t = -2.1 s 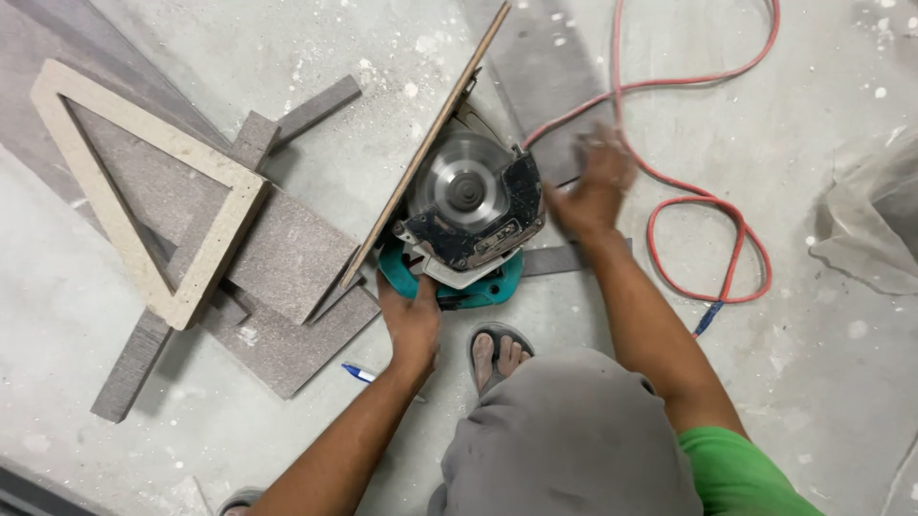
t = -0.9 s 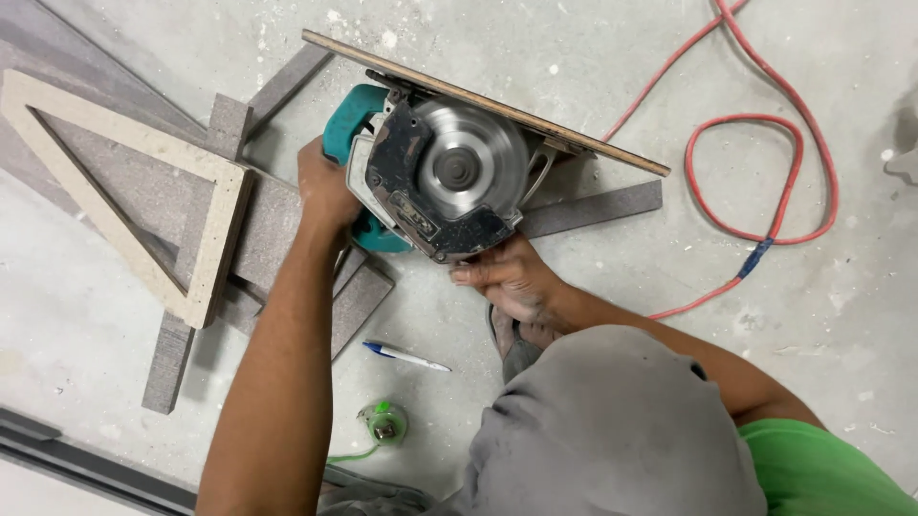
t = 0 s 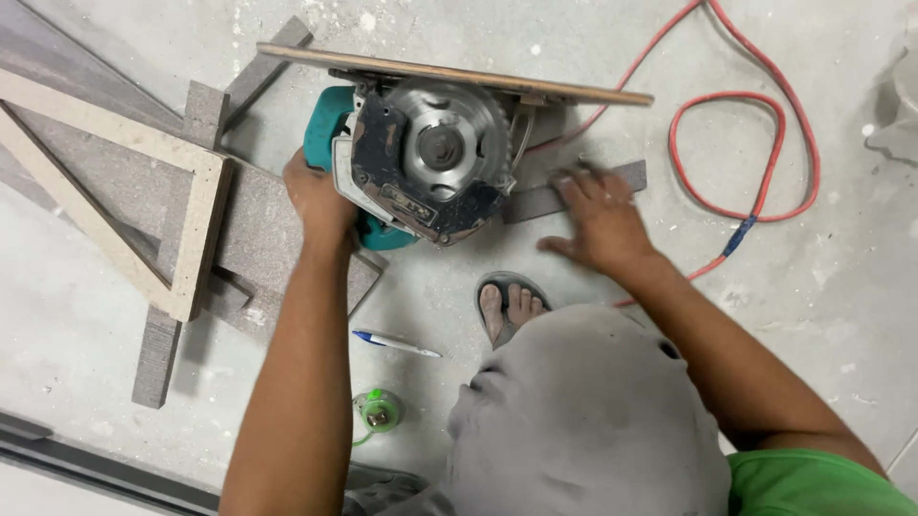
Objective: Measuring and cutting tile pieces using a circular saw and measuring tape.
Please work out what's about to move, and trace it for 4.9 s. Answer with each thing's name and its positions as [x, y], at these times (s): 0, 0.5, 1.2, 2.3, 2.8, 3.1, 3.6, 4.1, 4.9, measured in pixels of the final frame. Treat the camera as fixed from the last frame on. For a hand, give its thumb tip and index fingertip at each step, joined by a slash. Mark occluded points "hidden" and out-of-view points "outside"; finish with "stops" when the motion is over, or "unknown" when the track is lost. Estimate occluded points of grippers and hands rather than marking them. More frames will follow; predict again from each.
teal circular saw with wooden base plate: [423, 155] [411, 129] [410, 155] [413, 142] [412, 147] [410, 143] [421, 157] [415, 149] [436, 140]
short grey tile strip: [574, 193] [517, 212] [577, 57] [521, 296] [624, 123] [574, 169] [585, 144] [597, 116] [597, 116]
left hand: [362, 136]/[355, 154] [367, 176]/[364, 170] [363, 177]/[364, 170] [357, 169]/[357, 161] [359, 180]/[361, 171] [353, 178]/[354, 168] [359, 189]/[361, 183] [366, 184]/[366, 186] [368, 169]/[369, 169]
right hand: [541, 248]/[553, 170] [532, 225]/[519, 244] [615, 102]/[630, 72] [546, 301]/[553, 262] [569, 262]/[586, 231] [577, 225]/[602, 199] [535, 47]/[525, 37] outside outside

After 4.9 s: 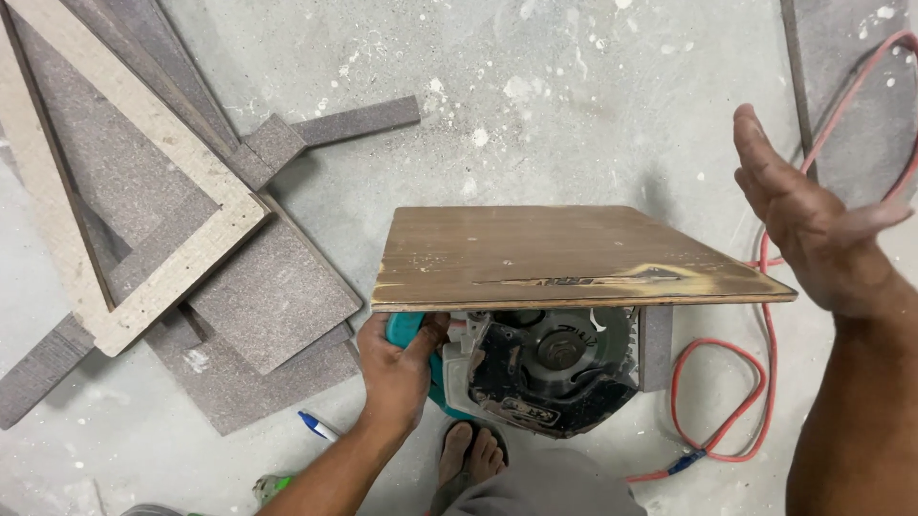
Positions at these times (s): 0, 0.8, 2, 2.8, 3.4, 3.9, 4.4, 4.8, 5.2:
teal circular saw with wooden base plate: [538, 330] [538, 328] [540, 329] [575, 315] [591, 277] [581, 275] [335, 283] [298, 286] [286, 275]
beige triangular frame: [122, 179] [122, 179] [122, 179] [122, 179] [122, 179] [51, 184] [97, 200] [115, 194] [120, 202]
long grooved grey tile strip: [151, 261] [151, 261] [151, 261] [151, 261] [151, 261] [151, 261] [76, 270] [83, 259] [85, 264]
left hand: [445, 316]/[442, 312] [445, 320]/[440, 308] [447, 320]/[439, 320] [472, 272]/[455, 240] [502, 358]/[482, 316] [243, 200]/[138, 152] [273, 237]/[199, 173] [275, 233]/[205, 169] [275, 242]/[206, 181]
right hand: [883, 216]/[744, 129] [898, 279]/[739, 182] [588, 374]/[583, 369] [605, 339]/[559, 305] [576, 400]/[555, 372] [687, 382]/[711, 354] [389, 349]/[380, 318] [363, 345]/[346, 322] [356, 332]/[342, 317]

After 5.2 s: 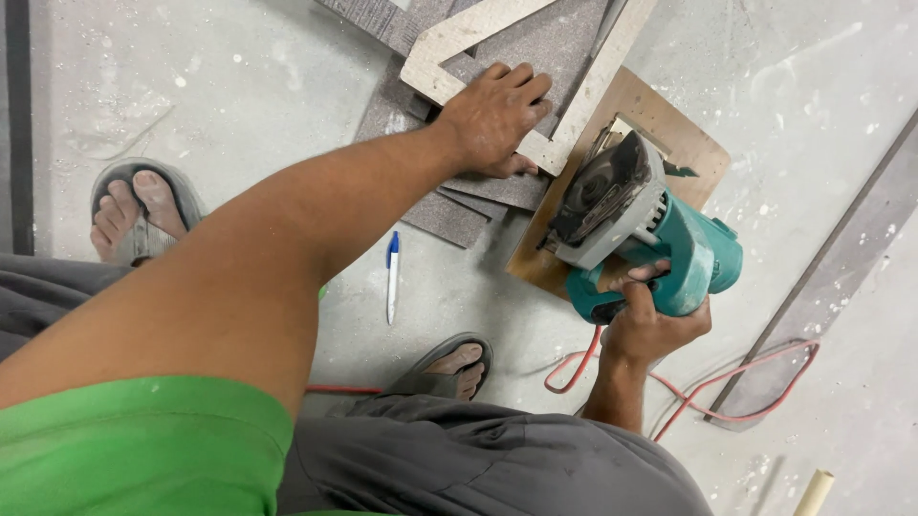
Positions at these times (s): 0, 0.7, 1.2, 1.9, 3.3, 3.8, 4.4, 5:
teal circular saw with wooden base plate: [634, 212] [652, 190] [714, 171] [692, 315] [709, 322] [715, 330] [671, 294] [665, 316]
beige triangular frame: [534, 64] [541, 69] [540, 72] [576, 69] [560, 72] [550, 91] [499, 51] [514, 17]
long grooved grey tile strip: [430, 50] [431, 57] [432, 60] [505, 83] hidden [536, 120] [593, 92] [512, 95]
left hand: [529, 174]/[538, 102] [526, 189]/[536, 118] [534, 184]/[547, 113] [552, 179]/[581, 102] [674, 141]/[645, 81] [562, 185]/[583, 110] [532, 130]/[508, 105] [535, 154]/[555, 78]
right hand: [636, 278]/[655, 263] [654, 262]/[680, 238] [737, 237]/[768, 214] [653, 365]/[656, 356] [668, 366]/[672, 351] [680, 375]/[673, 358] [673, 367]/[642, 330] [653, 381]/[620, 339]

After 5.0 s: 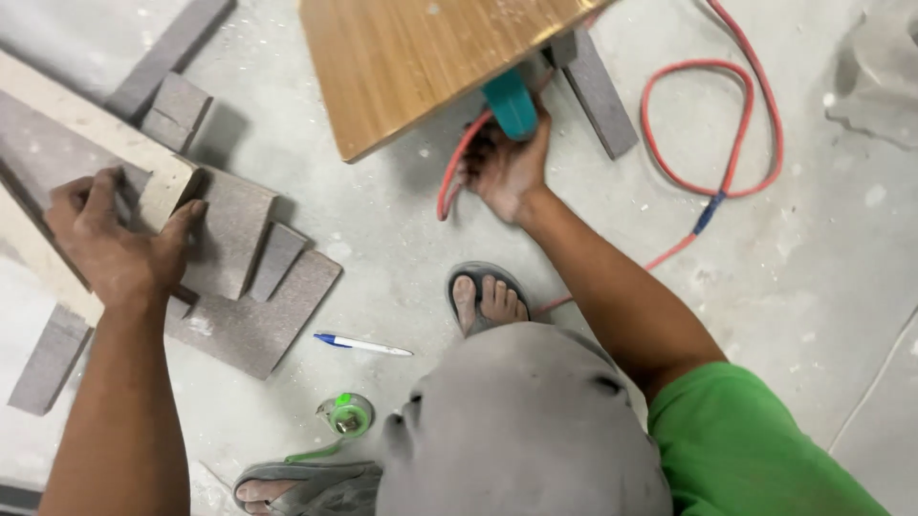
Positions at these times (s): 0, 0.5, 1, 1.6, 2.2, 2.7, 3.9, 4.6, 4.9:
teal circular saw with wooden base plate: [459, 57] [494, 8] [444, 67] [380, 159] [376, 162] [350, 157] [372, 175] [379, 156] [385, 157]
short grey tile strip: [598, 93] [598, 93] [598, 93] [598, 93] [576, 106] [508, 238] hidden hidden hidden
beige triangular frame: [79, 186] [121, 152] [55, 174] [41, 165] stops
long grooved grey tile strip: [112, 244] [111, 213] [82, 224] stops
left hand: [195, 209]/[107, 184] [217, 166]/[128, 129] [351, 262]/[363, 270] [315, 252]/[360, 227] [287, 233]/[343, 249] [271, 231]/[315, 237] [273, 261]/[331, 248] [317, 268]/[350, 250] [321, 279]/[353, 259]
right hand: [546, 102]/[472, 131] [490, 132]/[503, 103] [481, 189]/[460, 177] [375, 287]/[347, 243] [562, 161]/[605, 134] [548, 227]/[545, 190] [437, 34]/[411, 61] [453, 0]/outside [448, 14]/outside

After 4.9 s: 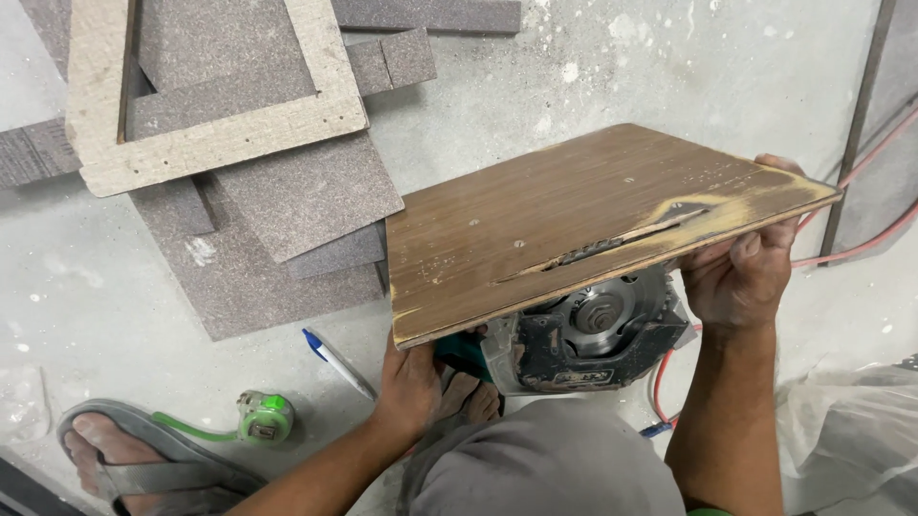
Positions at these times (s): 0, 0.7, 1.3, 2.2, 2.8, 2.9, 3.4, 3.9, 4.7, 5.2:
teal circular saw with wooden base plate: [581, 272] [594, 280] [587, 290] [592, 299] [574, 244] [566, 227] [503, 176] [433, 108] outside [635, 55]
beige triangular frame: [212, 75] [212, 75] [212, 75] [212, 75] [212, 75] [212, 75] outside outside outside outside
long grooved grey tile strip: [215, 109] [215, 109] [215, 109] [215, 109] [215, 109] [215, 109] [57, 40] [54, 43] [23, 37] [73, 24]
left hand: [426, 327]/[459, 316] [427, 335]/[452, 337] [418, 335]/[432, 318] [441, 339]/[462, 310] [421, 256]/[454, 258] [439, 260]/[415, 257] [269, 49]/outside [287, 58]/outside [286, 74]/outside [305, 60]/outside
right hand: [749, 231]/[759, 173] [732, 248]/[792, 168] [725, 260]/[776, 173] [721, 265]/[721, 239] [616, 289]/[588, 295] [577, 282]/[554, 275] [545, 274]/[576, 226] [485, 195]/[475, 142] [429, 82]/[405, 14] [703, 202]/[711, 156]

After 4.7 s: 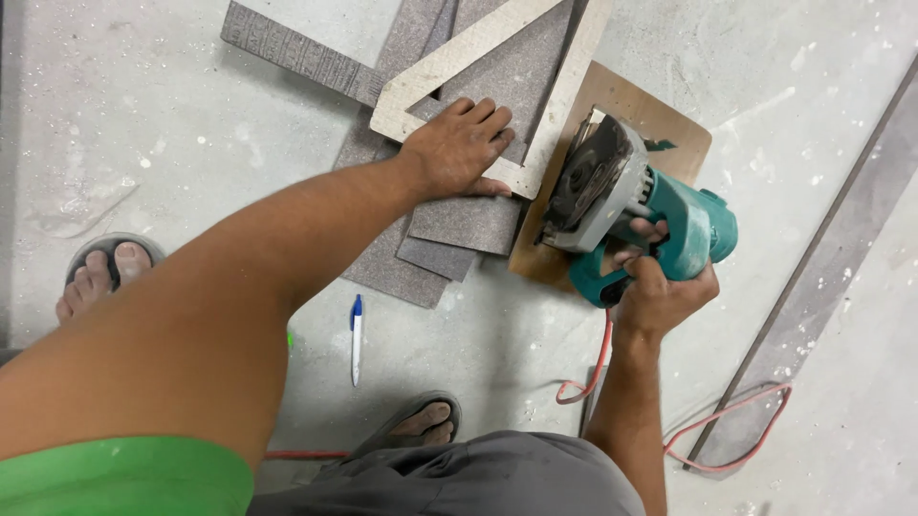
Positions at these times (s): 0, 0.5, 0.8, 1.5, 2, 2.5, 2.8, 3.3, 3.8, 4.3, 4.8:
teal circular saw with wooden base plate: [624, 198] [688, 297] [686, 324] [694, 333] [732, 330] [720, 329] [721, 316] [765, 305] [644, 308] [635, 293] [629, 286]
beige triangular frame: [495, 83] [505, 93] [531, 93] [531, 177] [585, 142] [596, 155] [587, 174] [573, 148] [543, 150] [539, 141] [537, 144]
long grooved grey tile strip: [390, 93] [417, 105] [436, 124] [499, 271] [512, 180] [526, 163] [515, 155] [487, 157] [453, 147] [448, 143] [437, 140]
left hand: [506, 198]/[504, 130] [512, 196]/[515, 129] [512, 197]/[516, 127] [454, 203]/[499, 172] [515, 170]/[521, 171] [536, 243]/[565, 195] [527, 264]/[549, 236] [530, 241]/[556, 211] [542, 244]/[549, 211] [541, 249]/[544, 212] [537, 246]/[540, 212]
right hand: [643, 256]/[655, 223] [711, 401]/[717, 374] [658, 379]/[656, 372] [674, 382]/[667, 373] [693, 378]/[684, 370] [690, 389]/[679, 373] [692, 373]/[684, 363] [784, 388]/[792, 369] [646, 371]/[663, 338] [638, 357]/[656, 325] [639, 352]/[658, 319]

